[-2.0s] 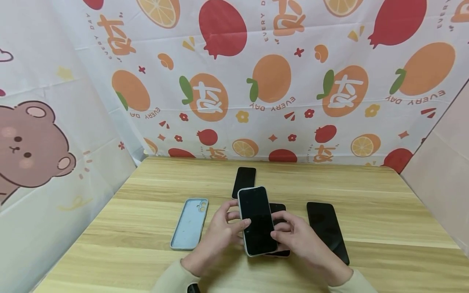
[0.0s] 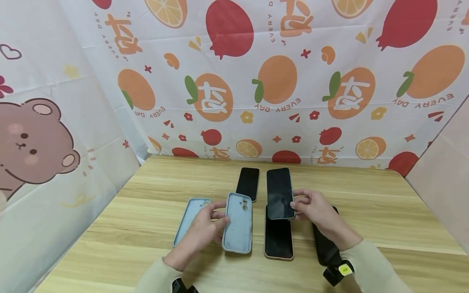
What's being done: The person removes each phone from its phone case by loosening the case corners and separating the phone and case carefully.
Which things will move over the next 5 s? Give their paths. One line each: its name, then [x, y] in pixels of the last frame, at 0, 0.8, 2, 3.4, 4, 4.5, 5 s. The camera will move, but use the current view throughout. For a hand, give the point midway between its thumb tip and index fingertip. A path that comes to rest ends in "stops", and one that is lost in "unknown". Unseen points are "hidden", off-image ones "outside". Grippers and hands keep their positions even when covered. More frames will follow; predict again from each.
black smartphone with pale frame: [280, 194] [280, 182] [280, 185] stops
light blue phone case: [237, 223] [236, 227] [234, 231] [246, 226] stops
left hand: [216, 212] [215, 216] [212, 226] [235, 205] [254, 212] [256, 219] [258, 222]
right hand: [280, 199] [277, 184] [279, 190] [285, 200] [277, 219] [274, 226] [275, 226]

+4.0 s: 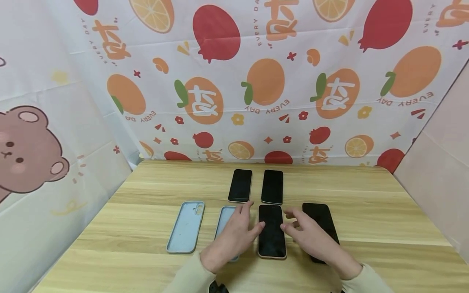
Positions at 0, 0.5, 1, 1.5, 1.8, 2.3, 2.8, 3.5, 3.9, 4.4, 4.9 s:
pink phone case: [273, 258] [273, 258] [272, 258] [273, 258] [264, 231] [266, 231] [263, 232] [261, 231] [260, 237] [258, 241] [259, 241]
left hand: [246, 212] [249, 220] [251, 222] [250, 219] [253, 216] [257, 217] [256, 217] [256, 216] [258, 221] stops
right hand: [269, 218] [267, 225] [267, 225] [267, 225] [267, 226] [266, 226] [266, 224] [276, 206] stops

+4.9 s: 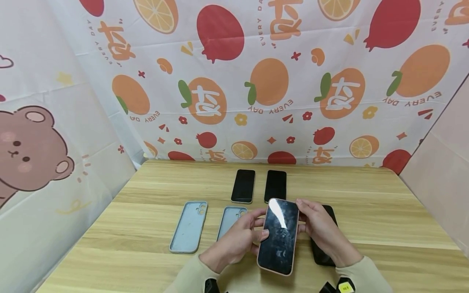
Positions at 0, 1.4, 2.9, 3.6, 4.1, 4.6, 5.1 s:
black smartphone with dark frame: [278, 236] [275, 226] [272, 215] stops
pink phone case: [262, 242] [259, 231] [257, 218] [254, 217] stops
left hand: [261, 221] [255, 214] [250, 208] stops
right hand: [279, 204] [274, 210] [273, 232] stops

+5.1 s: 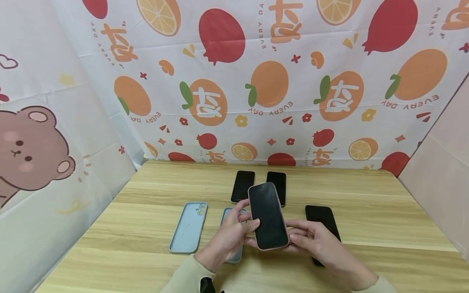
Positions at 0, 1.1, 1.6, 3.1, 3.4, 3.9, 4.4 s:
black smartphone with dark frame: [268, 216] [268, 218] [266, 220] [275, 222] [277, 223] [280, 220] [291, 209]
pink phone case: [253, 217] [253, 220] [252, 221] [259, 224] [261, 225] [263, 221] [269, 223]
right hand: [272, 231] [277, 224] [277, 228] [273, 231] [275, 228] [278, 226] [290, 214]

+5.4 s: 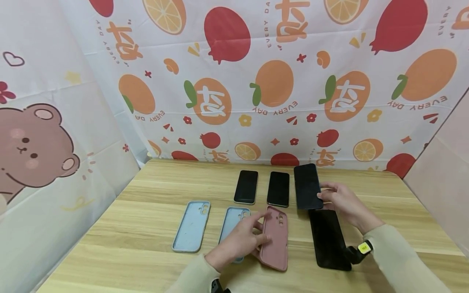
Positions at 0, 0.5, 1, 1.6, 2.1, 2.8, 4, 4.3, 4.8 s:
left hand: [260, 225] [261, 238] [258, 241] [258, 241] [260, 239] [266, 223] [304, 228] [308, 228] [305, 222]
right hand: [306, 190] [311, 188] [313, 190] [315, 193] [316, 194] [328, 198] [323, 230] stops

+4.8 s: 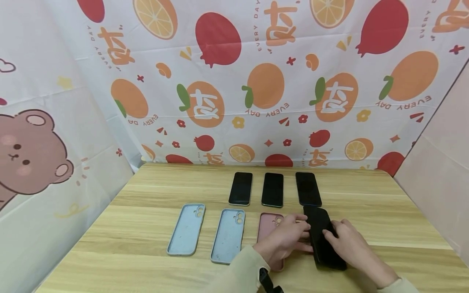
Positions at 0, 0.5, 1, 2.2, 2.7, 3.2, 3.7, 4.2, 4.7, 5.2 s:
large smartphone in black case: [323, 237] [324, 239] [321, 242] [314, 251] [311, 249] [311, 245] [309, 241] [303, 230] [301, 225] [299, 226]
left hand: [299, 221] [305, 224] [299, 228] [298, 233] [295, 229] [293, 224] [290, 223] [280, 215] [276, 210] [274, 214]
right hand: [314, 230] [311, 228] [311, 224] [313, 218] [318, 215] [317, 207] [309, 204] [299, 229] [301, 237] [304, 241]

